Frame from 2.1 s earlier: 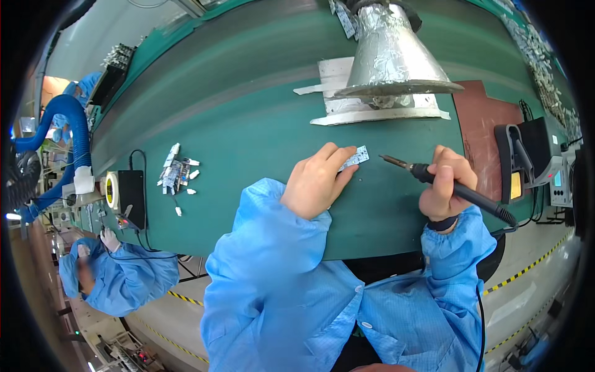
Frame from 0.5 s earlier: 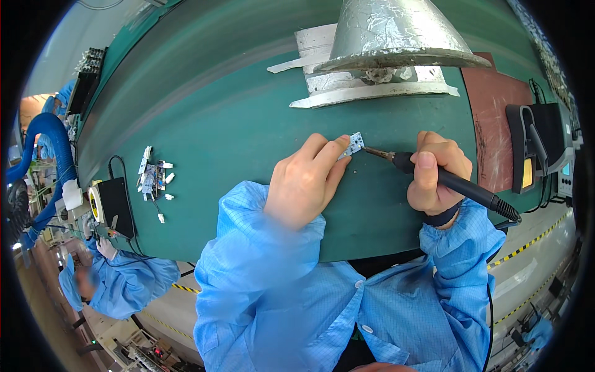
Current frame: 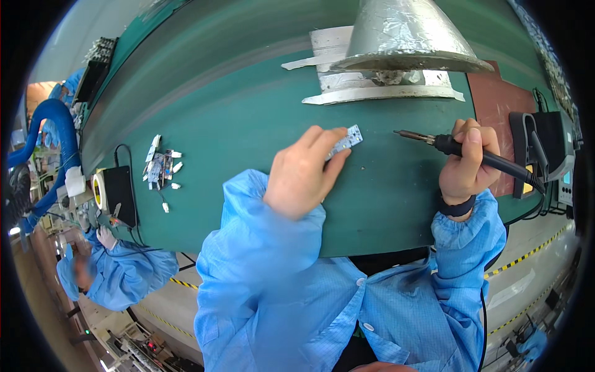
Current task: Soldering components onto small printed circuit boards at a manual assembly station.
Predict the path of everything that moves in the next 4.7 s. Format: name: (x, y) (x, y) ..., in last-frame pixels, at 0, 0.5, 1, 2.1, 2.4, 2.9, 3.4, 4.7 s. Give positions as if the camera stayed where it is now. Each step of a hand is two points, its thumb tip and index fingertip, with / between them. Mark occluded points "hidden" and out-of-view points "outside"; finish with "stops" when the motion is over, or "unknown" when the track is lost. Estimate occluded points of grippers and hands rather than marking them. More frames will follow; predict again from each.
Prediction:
black soldering iron: (460, 149) (475, 145) (470, 141) (489, 152) (495, 162) (493, 150) (491, 145) (447, 181)
small white circuit board with wire: (344, 141) (244, 109) stops
small white circuit board with wire: (152, 150) (155, 147) (140, 148) (350, 173) (350, 173) (350, 173) (350, 173) (364, 162)
left hand: (343, 153)/(342, 132) (160, 146)/(148, 141) (138, 157)/(133, 147) outside outside outside (211, 105)/(191, 86) (363, 174)/(363, 152)
right hand: (474, 135)/(465, 144) (480, 125)/(468, 134) (479, 122)/(468, 127) (482, 127)/(478, 146) (486, 131)/(483, 146) (490, 127)/(483, 138) (503, 130)/(490, 135) (446, 166)/(445, 172)

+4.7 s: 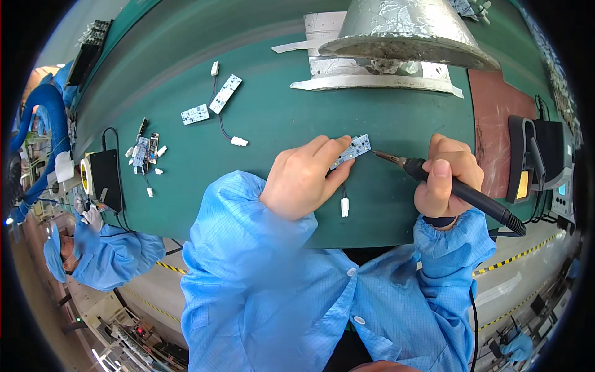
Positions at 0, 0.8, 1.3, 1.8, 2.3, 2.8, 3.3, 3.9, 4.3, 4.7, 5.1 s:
black soldering iron: (437, 178) (432, 174) (432, 174) (477, 156) (478, 145) stops
small white circuit board with wire: (350, 152) (349, 152) (349, 152) (296, 131) (236, 128) stops
small white circuit board with wire: hidden hidden hidden hidden (139, 154) (141, 149) (141, 149) (119, 148) (149, 139) (150, 139) (222, 180)
small white circuit board with wire: hidden hidden hidden hidden hidden hidden hidden hidden (169, 151) (165, 139) (161, 125)
right hand: (437, 161)/(435, 168) (431, 157)/(430, 165) (424, 156)/(429, 167) (486, 135)/(475, 149) (486, 128)/(473, 128) (483, 123)/(472, 128) (485, 122)/(472, 130) (483, 121)/(471, 125) (485, 121)/(472, 120) (486, 122)/(473, 122) (487, 123)/(475, 125)

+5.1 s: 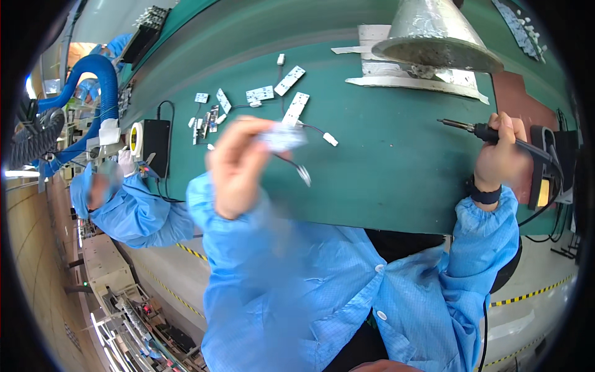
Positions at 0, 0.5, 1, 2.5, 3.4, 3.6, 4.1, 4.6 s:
black soldering iron: (498, 138) (492, 137) (468, 157) (453, 168) (502, 148) (501, 147) (503, 145) (503, 140)
small white circuit board with wire: (282, 139) (382, 142) (386, 149) (388, 151) (390, 188) (389, 195) (381, 177) (273, 117)
left hand: (268, 144)/(275, 126) (380, 150)/(384, 129) (382, 159)/(380, 143) (384, 161)/(380, 146) (381, 188)/(380, 182) (377, 193)/(377, 191) (380, 185)/(370, 171) (238, 119)/(230, 112)
right hand: (504, 120)/(494, 122) (500, 117)/(490, 124) (475, 140)/(470, 151) (447, 153)/(450, 159) (512, 133)/(501, 137) (512, 132)/(501, 136) (512, 131)/(500, 128) (511, 126)/(499, 121)

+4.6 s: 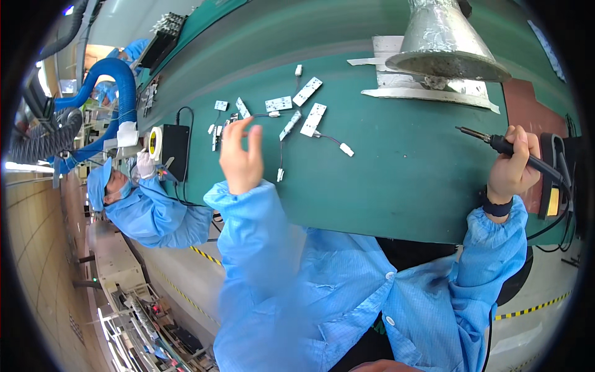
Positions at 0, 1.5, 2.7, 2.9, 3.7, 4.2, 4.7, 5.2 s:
black soldering iron: (513, 150) (504, 158) (452, 169) (453, 170) (458, 171) (500, 157) (499, 150) (501, 152)
small white circuit board with wire: (243, 109) (391, 140) (391, 142) (385, 141) (358, 140) (340, 139) (301, 128) (301, 128)
small white circuit board with wire: (221, 105) (221, 105) (221, 105) (221, 105) (221, 105) (221, 105) (222, 106) (266, 86)
left hand: (258, 128)/(251, 121) (399, 149)/(404, 135) (398, 144)/(400, 127) unknown
right hand: (521, 136)/(509, 131) (511, 139)/(503, 148) (451, 159)/(455, 159) (451, 158)/(455, 159) (458, 156)/(460, 159) (510, 142)/(499, 150) (507, 134)/(497, 141) (509, 135)/(500, 139)

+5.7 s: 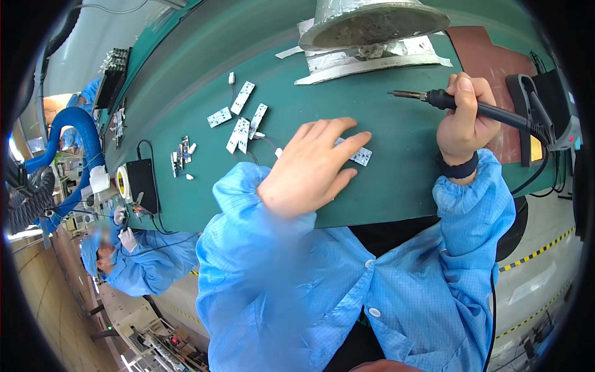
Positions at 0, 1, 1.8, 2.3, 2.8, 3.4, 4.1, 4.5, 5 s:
black soldering iron: (459, 104) (430, 140) (422, 139) (420, 139) (462, 117) (461, 107) (463, 108) (463, 111) (430, 130)
small white circuit board with wire: (354, 153) (355, 131) (356, 131) (355, 130) (327, 131) (252, 142) stops
small white circuit board with wire: (174, 165) (174, 165) (174, 165) (174, 165) (174, 165) (175, 162) (153, 149) (350, 129) (348, 126)
left hand: (349, 161)/(359, 134) (358, 131)/(351, 102) (359, 130)/(351, 103) (358, 130)/(351, 103) (328, 139)/(310, 102) (182, 164)/(172, 157) (163, 162)/(154, 142) (352, 141)/(355, 111) (351, 129)/(350, 108)
right hand: (465, 82)/(454, 93) (433, 125)/(435, 125) (415, 124)/(420, 126) (414, 124)/(420, 127) (473, 102)/(461, 109) (468, 91)/(459, 100) (469, 87)/(457, 93) (468, 90)/(460, 99) (437, 114)/(432, 120)

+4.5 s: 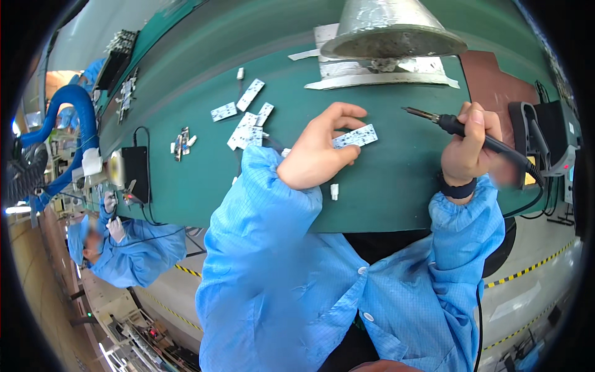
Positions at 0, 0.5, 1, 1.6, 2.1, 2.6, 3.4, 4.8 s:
black soldering iron: (468, 133) (436, 147) (423, 152) (419, 149) (418, 150) (473, 127) (473, 122) (470, 130)
small white circuit board with wire: (355, 138) (351, 133) (351, 133) (352, 134) (353, 134) (353, 141) (228, 132) (228, 132)
small white circuit board with wire: (178, 147) (178, 147) (178, 147) (178, 147) (178, 147) (178, 147) (177, 145) (359, 140)
left hand: (357, 150)/(363, 120) (356, 138)/(357, 117) (355, 136)/(357, 116) (355, 137)/(357, 116) (356, 138)/(358, 118) (353, 149)/(356, 121) (177, 151)/(173, 139) (362, 143)/(362, 126)
right hand: (475, 114)/(466, 121) (445, 134)/(438, 139) (423, 139)/(423, 143) (414, 133)/(419, 139) (413, 133)/(418, 139) (481, 110)/(469, 115) (478, 105)/(467, 104) (477, 110)/(467, 119)

